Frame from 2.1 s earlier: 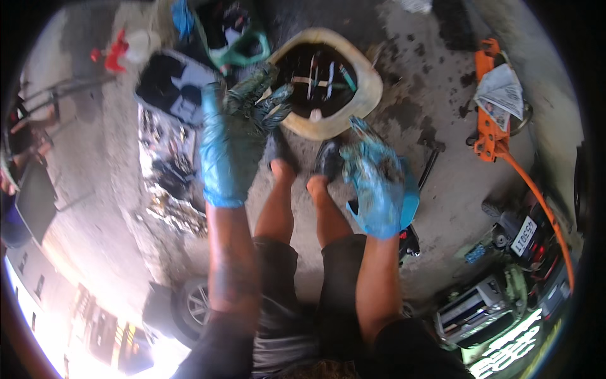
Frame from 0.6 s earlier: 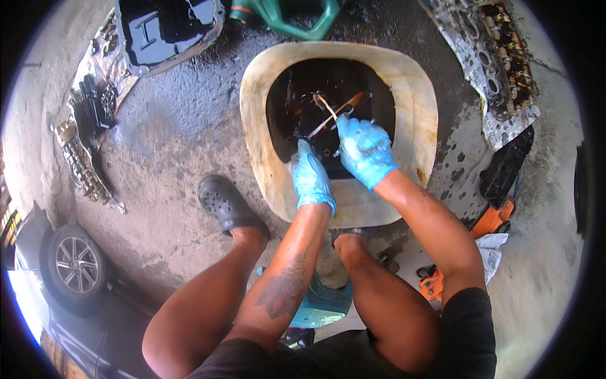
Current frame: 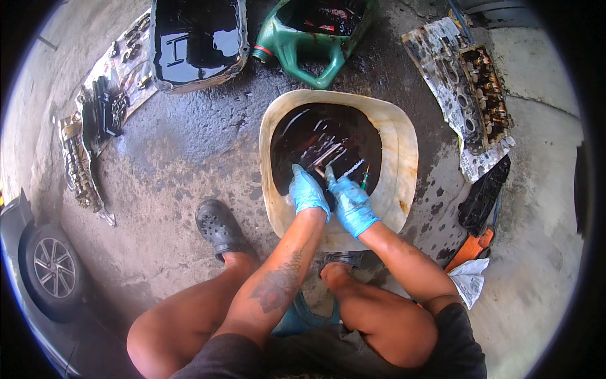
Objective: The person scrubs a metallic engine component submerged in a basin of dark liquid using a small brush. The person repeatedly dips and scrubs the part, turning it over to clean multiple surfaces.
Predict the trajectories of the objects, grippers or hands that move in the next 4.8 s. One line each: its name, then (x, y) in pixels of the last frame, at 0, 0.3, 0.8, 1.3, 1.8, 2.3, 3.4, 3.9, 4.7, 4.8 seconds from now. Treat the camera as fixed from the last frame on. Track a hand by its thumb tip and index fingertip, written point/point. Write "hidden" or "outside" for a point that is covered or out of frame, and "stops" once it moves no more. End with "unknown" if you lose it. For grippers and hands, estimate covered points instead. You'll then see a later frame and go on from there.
cream toothbrush: (327, 176) (331, 167) (351, 143) (318, 150) (343, 127) (332, 121) (339, 145) (314, 158) (342, 126) (351, 126)
slotted brown metal engine plate: (331, 161) (333, 155) (325, 155) (326, 143) (325, 144) (316, 141) (329, 160) (325, 148) stops
left hand: (292, 163)/(309, 168) (291, 161)/(306, 164) (288, 162)/(301, 164) (278, 141)/(291, 141) (290, 134)/(295, 149) (290, 135)/(293, 135) (301, 161)/(307, 158) stops
right hand: (339, 190)/(329, 170) (344, 181)/(333, 164) (359, 157)/(348, 141) (336, 163)/(325, 154) (354, 146)/(349, 140) (345, 137)/(333, 123) (353, 156)/(344, 150) (342, 159)/(329, 150) (353, 141)/(342, 133) (362, 136)/(356, 128)

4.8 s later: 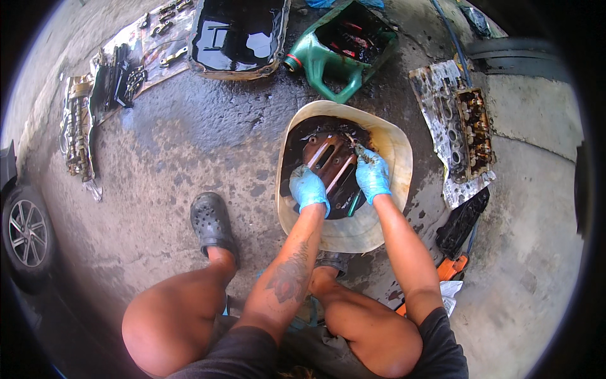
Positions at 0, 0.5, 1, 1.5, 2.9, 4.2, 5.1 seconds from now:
cream toothbrush: (355, 145) (331, 161) (330, 165) (345, 157) (333, 163) (348, 154) (329, 171)
left hand: (306, 166)/(311, 165) (304, 168)/(312, 169) (301, 168)/(309, 169) (306, 170)/(312, 171) (316, 173)/(310, 165) (319, 169)/(320, 166) (299, 158)/(310, 157)
right hand: (362, 156)/(357, 148) (345, 173)/(343, 166) (337, 179)/(335, 176) (340, 173)/(338, 169) (341, 172)/(337, 169) (349, 168)/(347, 162) (343, 177)/(341, 175)

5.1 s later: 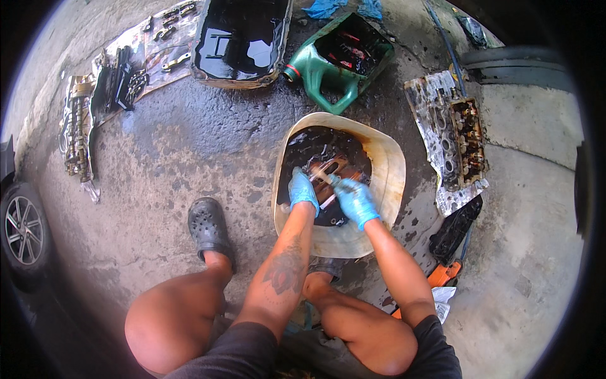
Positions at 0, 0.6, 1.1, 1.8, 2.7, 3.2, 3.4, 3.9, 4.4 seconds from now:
cream toothbrush: (328, 178) (336, 178) (340, 173) (324, 190) (328, 173) (337, 182) (361, 159) (322, 185) (321, 189)
slotted brown metal engine plate: (329, 180) (333, 172) (334, 172) (340, 172) (335, 171) (335, 174) (334, 174) (337, 173) (332, 172)
right hand: (341, 185)/(339, 183) (339, 191)/(336, 186) (338, 190)/(337, 183) (335, 197)/(332, 187) (334, 188)/(332, 183) (343, 191)/(342, 183) (361, 171)/(357, 169) (334, 190)/(330, 182) (336, 193)/(332, 184)

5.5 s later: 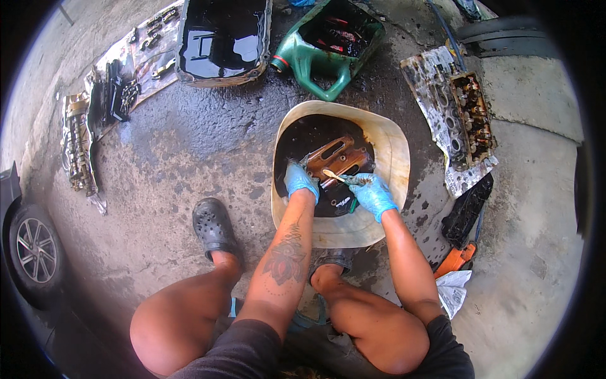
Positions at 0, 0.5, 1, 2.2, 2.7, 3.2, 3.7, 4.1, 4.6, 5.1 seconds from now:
cream toothbrush: (339, 178) (327, 179) (327, 175) (334, 166) (359, 140) (366, 154) (367, 152) (339, 178) (319, 167) (331, 173)
slotted brown metal engine plate: (336, 161) (336, 161) (334, 159) (339, 157) (327, 165) (324, 168) (329, 170) (328, 168) (324, 169) (319, 169)
left hand: (292, 161)/(302, 155) (294, 157)/(304, 151) (288, 158)/(300, 156) (329, 163)/(313, 162) (308, 162)/(310, 165) (331, 182)/(327, 177) (307, 179)/(313, 172) (297, 175)/(308, 169) (293, 173)/(305, 166) (291, 174)/(303, 164)
right hand: (347, 184)/(344, 180) (342, 185)/(339, 180) (333, 184)/(331, 176) (344, 165)/(341, 161) (357, 162)/(358, 159) (348, 169)/(349, 171) (367, 171)/(372, 159) (348, 186)/(347, 184) (332, 177)/(332, 177) (339, 179)/(340, 178)

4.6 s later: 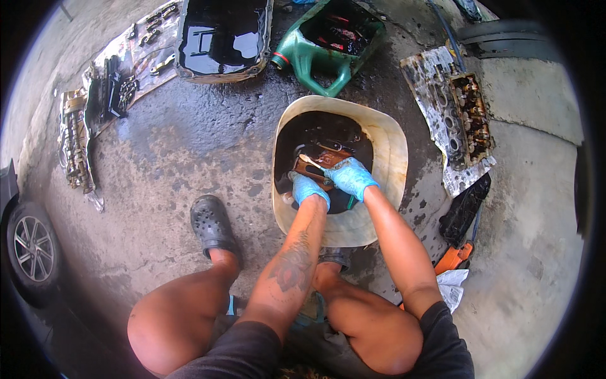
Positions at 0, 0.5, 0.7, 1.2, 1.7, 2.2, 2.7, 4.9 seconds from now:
cream toothbrush: (316, 165) (328, 171) (315, 167) (318, 162) (327, 169) (320, 170) (325, 164) (335, 162)
slotted brown metal engine plate: (321, 167) (316, 167) (315, 167) (306, 162) (319, 165) (304, 163) (293, 159) (338, 172)
left hand: (290, 171)/(303, 165) (288, 172)/(300, 163) (287, 170)/(298, 161) (293, 166)/(304, 157) (289, 171)/(301, 167) (289, 161)/(301, 155) (282, 156)/(295, 150) (331, 174)/(325, 177)
right hand: (329, 175)/(330, 175) (336, 178)/(337, 176) (323, 172)/(324, 170) (340, 174)/(340, 177) (337, 180)/(338, 180) (331, 184)/(331, 180) (337, 183)/(337, 181) (350, 170)/(346, 164)

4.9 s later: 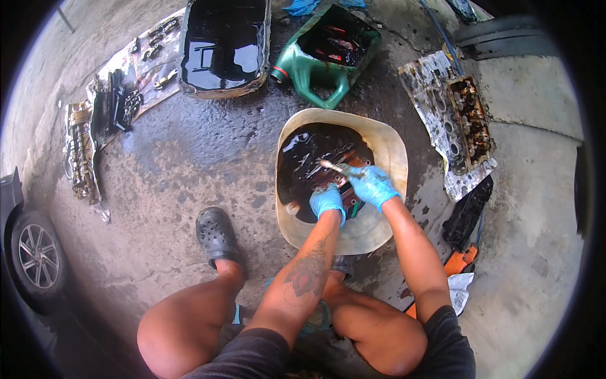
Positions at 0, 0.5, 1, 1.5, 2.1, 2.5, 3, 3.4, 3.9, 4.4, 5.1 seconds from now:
cream toothbrush: (336, 169) (328, 162) (345, 149) (327, 158) (326, 153) (326, 148) (343, 156) (324, 171) (331, 167) (359, 142) (316, 177)
slotted brown metal engine plate: (340, 178) (332, 175) (332, 169) (328, 173) (326, 168) (324, 166) (331, 170) (326, 166) (331, 167) (331, 169) (328, 162)
left hand: (332, 181)/(327, 183) (320, 170)/(302, 176) (334, 176)/(317, 174) (329, 177)/(310, 172) (327, 176)/(308, 171) (324, 176)/(307, 171) (328, 173)/(320, 171) (286, 168)/(303, 165) (295, 167)/(308, 159) (293, 167)/(306, 160) (289, 165)/(303, 156)
right hand: (351, 176)/(347, 170) (337, 172)/(328, 161) (356, 162)/(355, 157) (339, 169)/(334, 160) (334, 165)/(330, 158) (333, 159)/(331, 152) (351, 168)/(347, 158) (336, 181)/(329, 171) (343, 178)/(335, 164) (360, 152)/(358, 144) (326, 187)/(320, 175)

